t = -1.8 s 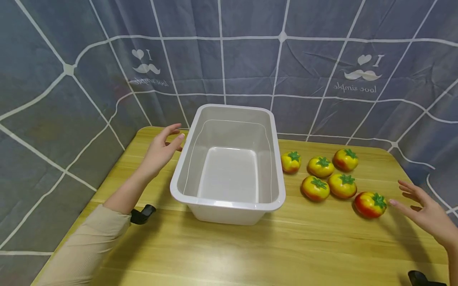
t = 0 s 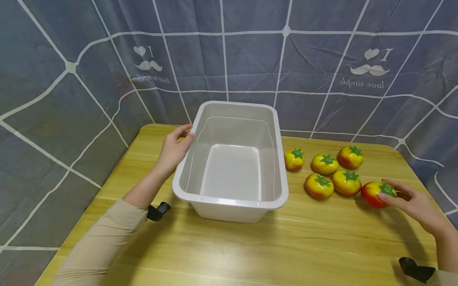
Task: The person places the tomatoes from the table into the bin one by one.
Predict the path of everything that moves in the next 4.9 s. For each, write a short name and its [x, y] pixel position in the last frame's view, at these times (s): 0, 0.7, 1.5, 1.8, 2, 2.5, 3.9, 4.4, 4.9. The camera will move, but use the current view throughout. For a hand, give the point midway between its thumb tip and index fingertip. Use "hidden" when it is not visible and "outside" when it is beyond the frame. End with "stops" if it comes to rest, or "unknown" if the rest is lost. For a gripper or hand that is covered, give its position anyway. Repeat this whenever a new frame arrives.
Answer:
red and yellow tomato: [378, 195] [379, 183] [350, 150] [338, 138] [330, 133] [307, 122] [264, 121] [222, 166] [222, 166]
right hand: [380, 187] [382, 174] [354, 143] [341, 132] [332, 126] [309, 115] [264, 114] [271, 114] [302, 120]

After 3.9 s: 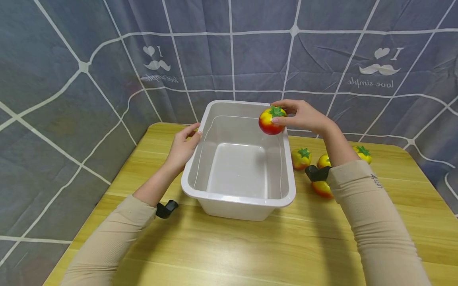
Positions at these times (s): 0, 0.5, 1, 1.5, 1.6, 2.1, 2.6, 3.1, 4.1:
red and yellow tomato: [273, 121] [237, 146] stops
right hand: [271, 114] [278, 114] [309, 120] [345, 134] [351, 138] [365, 156] [366, 176] [358, 178] [359, 178]

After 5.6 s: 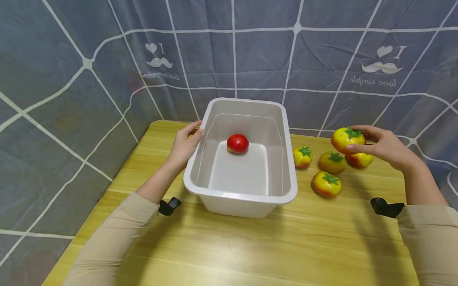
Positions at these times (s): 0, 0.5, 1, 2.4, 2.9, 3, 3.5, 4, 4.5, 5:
mostly yellow tomato: [348, 141] [330, 127] [313, 117] [260, 104] [249, 105] [247, 107] [234, 118] [232, 125] [232, 156] [232, 156]
right hand: [349, 138] [331, 125] [312, 115] [258, 100] [246, 102] [244, 104] [230, 117] [229, 125] [232, 119] [271, 103]

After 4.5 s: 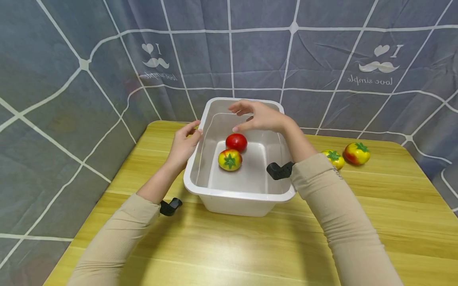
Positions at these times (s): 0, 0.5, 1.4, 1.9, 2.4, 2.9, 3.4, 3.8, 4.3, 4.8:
red and yellow tomato: [356, 153] [356, 153] [356, 153] [356, 153] [356, 153] [356, 153] [356, 153] [354, 151] [355, 150] [362, 146]
right hand: [230, 120] [268, 103] [338, 126] [351, 140] [356, 150] [366, 149] [364, 150] [362, 149] [361, 150] [366, 146]

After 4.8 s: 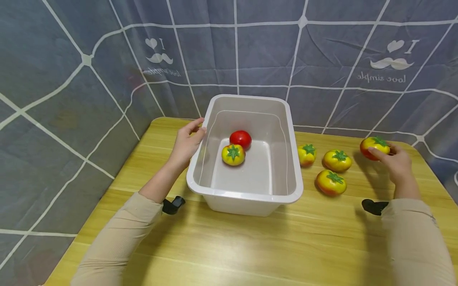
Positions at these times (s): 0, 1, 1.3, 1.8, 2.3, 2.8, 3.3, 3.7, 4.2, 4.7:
red and yellow tomato: [375, 149] [373, 126] [367, 121] [352, 112] [333, 110] [312, 107] [295, 106] [284, 105] [279, 105] [256, 151]
right hand: [375, 146] [375, 122] [370, 117] [355, 111] [335, 109] [315, 105] [296, 103] [285, 102] [280, 103] [299, 107]

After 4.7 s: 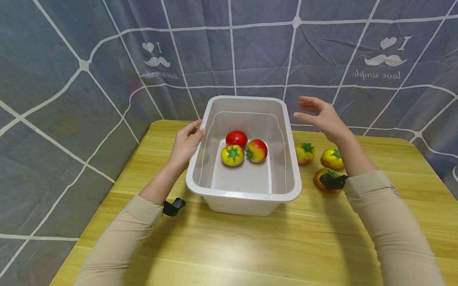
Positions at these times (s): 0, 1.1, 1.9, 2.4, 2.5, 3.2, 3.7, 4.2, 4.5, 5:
red and yellow tomato: [333, 159] [333, 159] [339, 159] [339, 158] [339, 158] [334, 142] [323, 136] [309, 135] [297, 137] [284, 138]
right hand: [295, 106] [336, 145] [336, 152] [335, 151] [336, 149] [332, 135] [325, 126] [312, 122] [301, 123] [285, 123]

